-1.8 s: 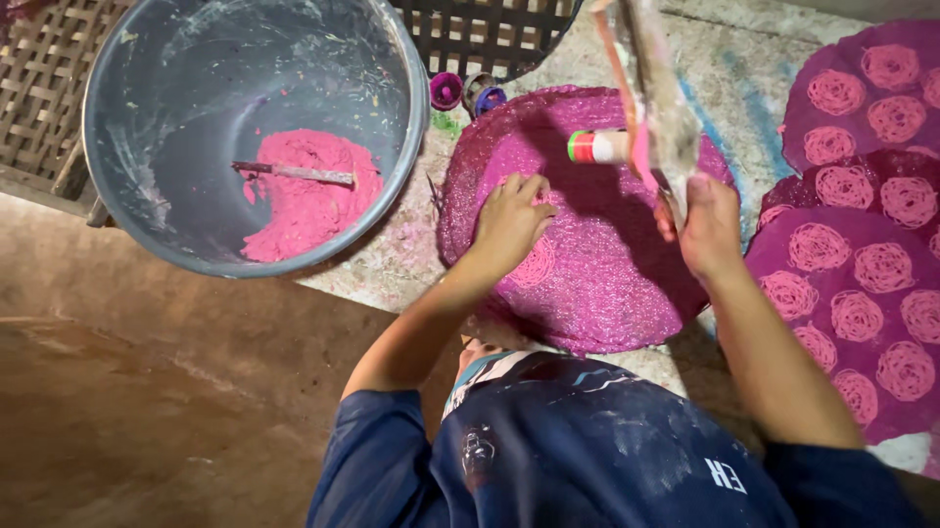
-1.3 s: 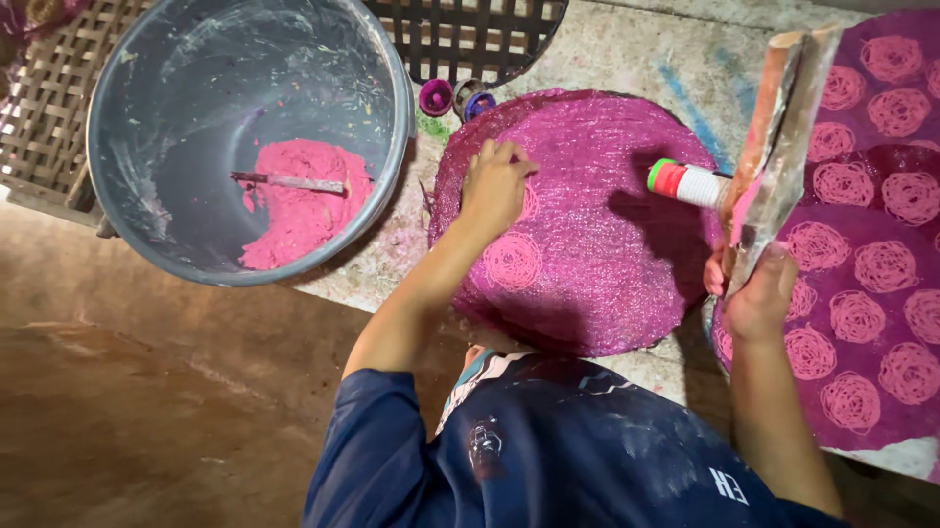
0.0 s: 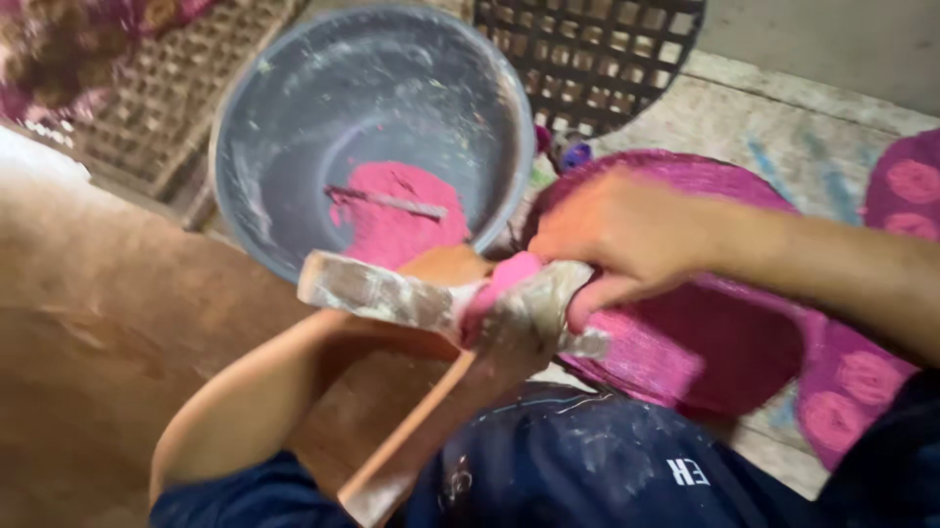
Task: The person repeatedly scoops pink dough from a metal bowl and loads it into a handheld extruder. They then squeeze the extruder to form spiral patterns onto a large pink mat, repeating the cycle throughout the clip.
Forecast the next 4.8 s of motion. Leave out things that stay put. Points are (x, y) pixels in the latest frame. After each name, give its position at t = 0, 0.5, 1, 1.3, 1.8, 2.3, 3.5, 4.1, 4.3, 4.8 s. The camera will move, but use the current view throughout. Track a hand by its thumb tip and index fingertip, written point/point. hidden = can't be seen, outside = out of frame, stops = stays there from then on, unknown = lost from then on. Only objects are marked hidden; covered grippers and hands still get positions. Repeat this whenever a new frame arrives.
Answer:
wooden-handled dough extruder: (499, 315) (254, 274) (236, 222) (250, 203) (242, 185) (227, 191) (146, 202) (149, 208) (157, 206) (177, 226)
flat dough spatula stick: (388, 202) (388, 202) (388, 202) (388, 202) hidden hidden (317, 214) (334, 212) (340, 211) (359, 209)
large round pink mat: (676, 293) (676, 293) (637, 257) (643, 279) (387, 346) stops
pink dough: (399, 217) (399, 217) (399, 217) (399, 217) (399, 217) (399, 217) (399, 217) (363, 254) (352, 248) (271, 284)
left hand: (481, 330)/(490, 291) (193, 298)/(243, 262) (260, 276)/(263, 255) (286, 231)/(266, 197) (272, 209)/(187, 133) (253, 207)/(188, 149) (186, 217)/(109, 170) (187, 213)/(103, 171) (190, 216)/(116, 171) (207, 245)/(160, 202)
right hand: (575, 321)/(541, 265) (412, 238)/(406, 222) (534, 229)/(560, 182) (578, 255)/(580, 242) (264, 216)/(222, 189) (243, 245)/(185, 215) (340, 234)/(330, 209) (344, 244)/(354, 239) (368, 280)/(369, 273) (327, 232)/(309, 222)

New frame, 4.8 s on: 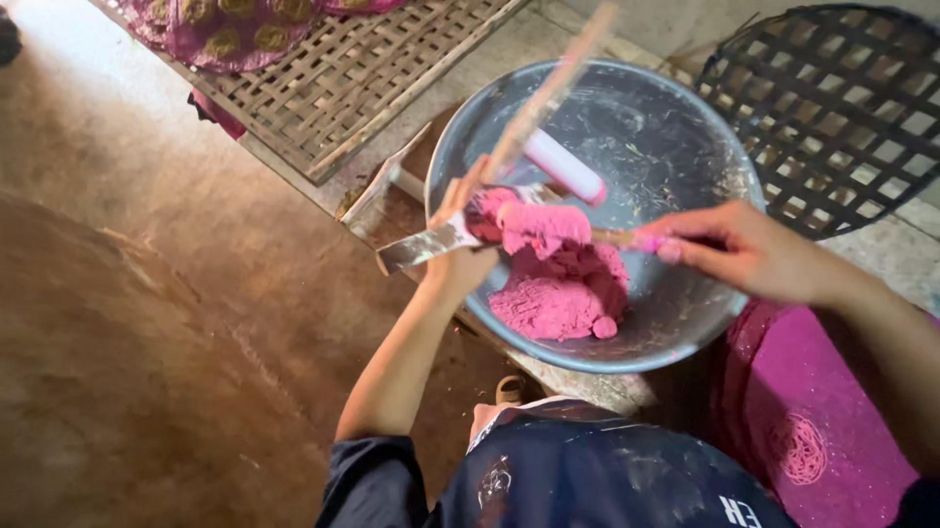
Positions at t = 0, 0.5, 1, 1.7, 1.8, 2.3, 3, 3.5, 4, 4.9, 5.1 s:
wooden-handled dough extruder: (496, 202) (521, 223) (484, 165) (547, 216) (541, 220) (523, 222) (529, 218) (495, 168) (482, 143) (780, 369) (886, 427)
flat dough spatula stick: (617, 238) (630, 222) (550, 251) (596, 222) (622, 222) (615, 211) (626, 237) (547, 246) (547, 248) (508, 254) (508, 254)
pink dough: (558, 282) (553, 284) (528, 243) stops
left hand: (506, 226)/(500, 178) (528, 231)/(535, 201) (502, 192)/(478, 144) (552, 231)/(543, 178) (560, 237)/(561, 192) (550, 244)/(547, 195) (538, 244)/(543, 182) (498, 187)/(491, 141) (489, 159)/(437, 104) (751, 391)/(743, 361) (843, 443)/(850, 421)
right hand: (657, 256)/(628, 240) (611, 242)/(599, 232) (584, 268)/(565, 227) (615, 235)/(609, 227) (599, 244)/(595, 234) (670, 221)/(637, 213) (590, 247)/(591, 238) (576, 263)/(563, 227) (583, 273)/(568, 251) (878, 448)/(923, 401) outside

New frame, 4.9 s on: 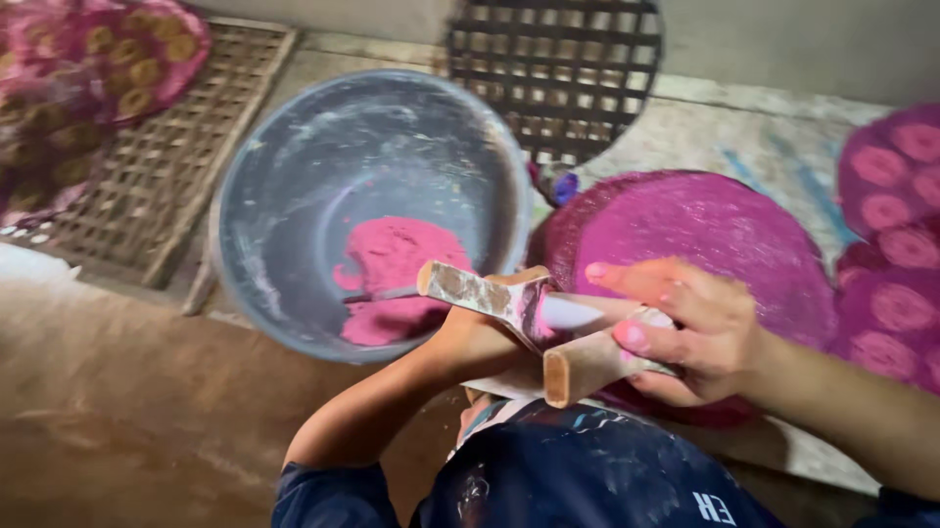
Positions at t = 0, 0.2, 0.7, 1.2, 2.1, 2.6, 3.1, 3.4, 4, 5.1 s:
wooden-handled dough extruder: (558, 320) (654, 328) (820, 346) (872, 287) (724, 259) (697, 235) (701, 226) (699, 210) (700, 213) (751, 213)
large round pink mat: (698, 264) (698, 264) (698, 264) (678, 272) (720, 164) (720, 164) (720, 164) (720, 164) (720, 164) (713, 218)
left hand: (560, 343)/(545, 320) (643, 351)/(643, 330) (788, 379)/(787, 323) (628, 248)/(592, 211) (623, 182)/(656, 152) (585, 172)/(606, 167) (591, 161)/(609, 156) (590, 148)/(608, 142) (610, 163)/(643, 169) (620, 273)/(576, 239)
right hand: (633, 356)/(629, 311) (717, 366)/(728, 318) (913, 416)/(878, 321) (926, 390)/(836, 338) (812, 288)/(770, 333) (757, 252)/(740, 306) (758, 242)/(751, 301) (751, 229)/(745, 279) (753, 226)/(743, 259) (826, 233)/(764, 269)

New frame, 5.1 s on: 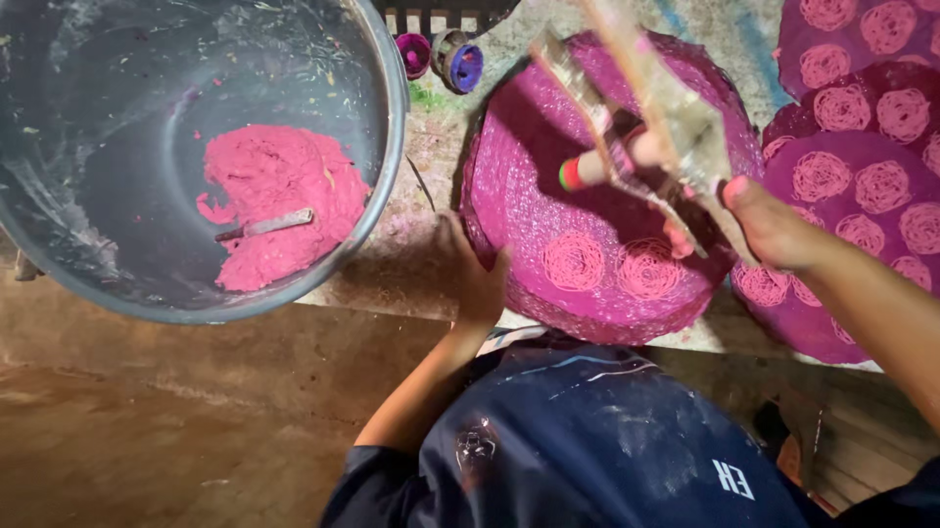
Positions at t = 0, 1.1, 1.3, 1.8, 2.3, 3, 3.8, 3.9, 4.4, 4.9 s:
wooden-handled dough extruder: (658, 147) (547, 170) (570, 168) (571, 156) (554, 142) (620, 108) (537, 113) (528, 115) (526, 111) (550, 86)
large round pink mat: (609, 191) (595, 174) (595, 174) (595, 174) (595, 174) (593, 192) (597, 203) stops
left hand: (508, 236)/(450, 198) (390, 101)/(425, 106) (415, 103)/(445, 105) (415, 88)/(447, 92) (495, 165)/(513, 142) (487, 154)/(480, 107) (375, 33)/(420, 62) (364, 30)/(411, 61) (364, 25)/(407, 56) (425, 39)/(484, 44)
right hand: (743, 181)/(670, 213) (605, 188)/(622, 228) (623, 184)/(639, 215) (624, 171)/(638, 204) (608, 163)/(607, 179) (687, 149)/(655, 178) (590, 126)/(603, 141) (584, 130)/(593, 148) (587, 120)/(598, 144) (601, 102)/(614, 119)

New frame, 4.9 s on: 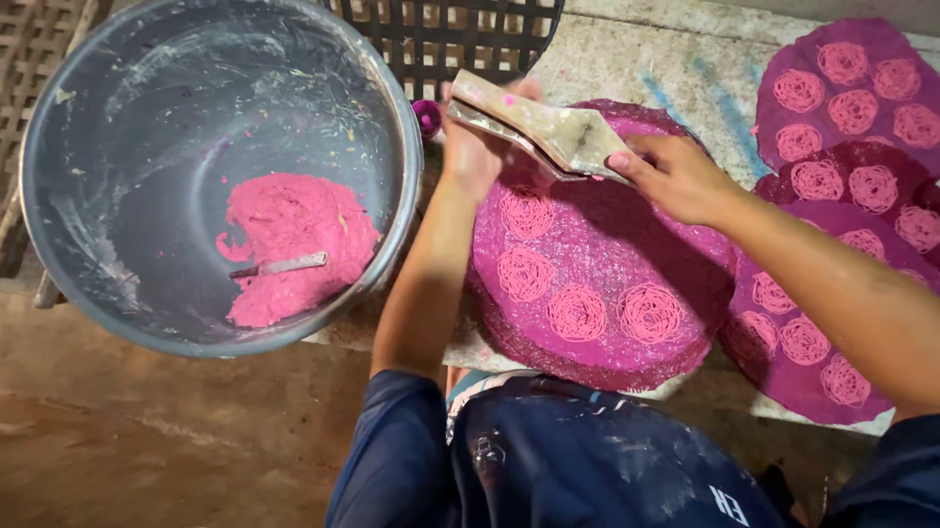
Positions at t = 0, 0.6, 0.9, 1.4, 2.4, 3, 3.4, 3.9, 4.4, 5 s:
wooden-handled dough extruder: (566, 142) (652, 117) (731, 137) (645, 332) (125, 520) outside outside (19, 445) (83, 417) outside
flat dough spatula stick: (280, 265) (280, 265) (280, 265) hidden hidden (337, 292) (312, 325) (261, 391) (217, 358) (166, 313)
large round pink mat: (605, 246) (612, 258) (621, 255) (612, 296) stops
pink dough: (297, 241) (297, 241) (297, 241) (297, 241) (297, 241) (297, 241) (285, 335) (198, 453) (170, 481) (128, 492)
left hand: (456, 98)/(508, 104) (509, 213)/(532, 179) (520, 215)/(537, 182) (638, 321)/(653, 228) outside/(151, 487) (44, 486)/outside (38, 474)/outside (71, 446)/outside (137, 440)/(90, 390) (22, 419)/outside
right hand: (611, 159)/(623, 174) (698, 160)/(669, 181) (783, 206)/(731, 213) (766, 413)/(785, 329) (267, 374)/(229, 380) (303, 349)/(304, 327) (333, 402)/(327, 385) (237, 459)/(218, 438) (161, 428)/(152, 409) (176, 393)/(122, 376)

